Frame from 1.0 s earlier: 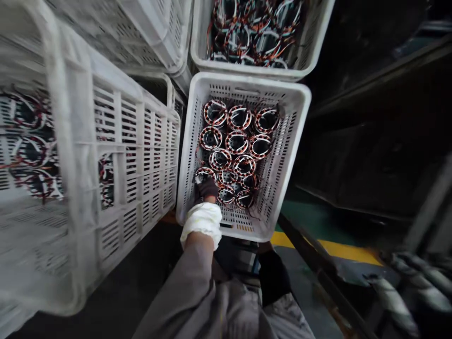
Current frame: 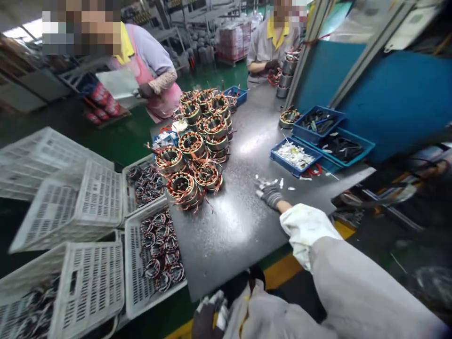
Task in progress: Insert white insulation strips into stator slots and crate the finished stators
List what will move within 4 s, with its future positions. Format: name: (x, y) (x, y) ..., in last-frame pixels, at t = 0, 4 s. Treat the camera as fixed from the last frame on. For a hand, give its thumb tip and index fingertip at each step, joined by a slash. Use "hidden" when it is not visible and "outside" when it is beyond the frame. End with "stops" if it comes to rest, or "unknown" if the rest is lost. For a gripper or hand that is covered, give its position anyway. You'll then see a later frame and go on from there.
red cup of white sticks: (180, 127) (259, 167)
left hand: (215, 306)/(220, 293) (273, 297)/(267, 289)
right hand: (255, 192)/(251, 183) (266, 172)/(261, 168)

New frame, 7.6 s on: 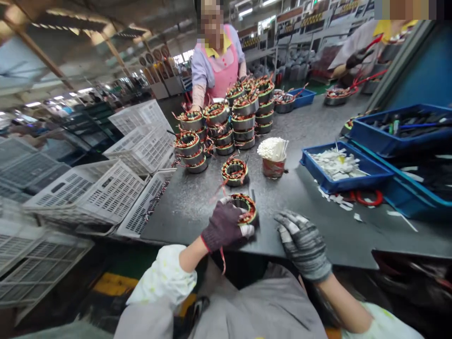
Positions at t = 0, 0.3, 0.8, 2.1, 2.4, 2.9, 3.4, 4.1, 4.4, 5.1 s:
copper-wound stator with loose leads: (240, 210) (249, 213) (250, 211) (240, 204) (236, 193) (237, 205) (241, 209) stops
white insulation strip: hidden hidden hidden hidden hidden hidden (269, 226) (271, 224) (265, 235) (254, 227)
left hand: (251, 225)/(245, 215) (241, 224)/(248, 209) (223, 206)/(229, 204) (243, 219)/(245, 209) (240, 203)/(245, 197) (243, 218)/(246, 209) (245, 226)/(248, 217) (246, 224)/(248, 215) (245, 225)/(248, 217) (246, 219)/(249, 210)
right hand: (280, 227)/(274, 217) (258, 223)/(255, 209) (285, 202)/(283, 197) (252, 213)/(252, 211) (293, 149)/(291, 152) (308, 150)/(309, 151) (289, 277)/(281, 272) (296, 250)/(293, 246) (291, 278)/(280, 279) (257, 225)/(261, 228)

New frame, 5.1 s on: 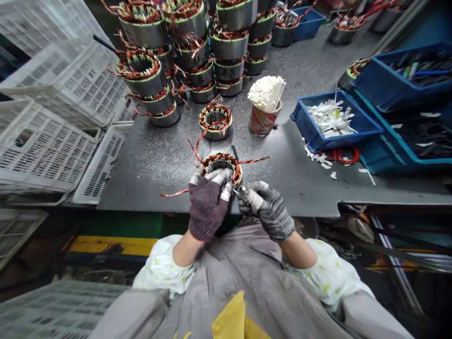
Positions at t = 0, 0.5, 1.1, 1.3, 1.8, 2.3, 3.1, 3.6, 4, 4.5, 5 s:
red cup of white sticks: (266, 105) (266, 105) (266, 105) (266, 105) (266, 105) (266, 105) (266, 105) (266, 105) (266, 105) (262, 112) (269, 118)
copper-wound stator with loose leads: (221, 172) (221, 173) (221, 173) (221, 172) (223, 173) (222, 174) (234, 183) (224, 181) (218, 176) (212, 164) (220, 174)
white insulation strip: (237, 192) (237, 189) (236, 189) (236, 189) (239, 195) (255, 196) (253, 166) (252, 149) (247, 150) (237, 133) (246, 148)
left hand: (228, 184)/(232, 174) (230, 191)/(236, 181) (229, 194)/(236, 181) (230, 195)/(237, 181) (233, 192)/(238, 182) (232, 190)/(236, 182) (231, 204)/(235, 193) (229, 201)/(236, 195) (225, 193)/(230, 184) (219, 178)/(224, 172) (226, 193)/(231, 187)
right hand: (241, 191)/(244, 192) (238, 188)/(241, 191) (238, 189)/(241, 192) (237, 188)/(239, 191) (271, 177)/(266, 186) (270, 181)/(257, 188) (254, 178)/(246, 177) (236, 181)/(233, 184) (262, 142)/(256, 141) (265, 123)/(263, 125) (275, 127)/(276, 124)

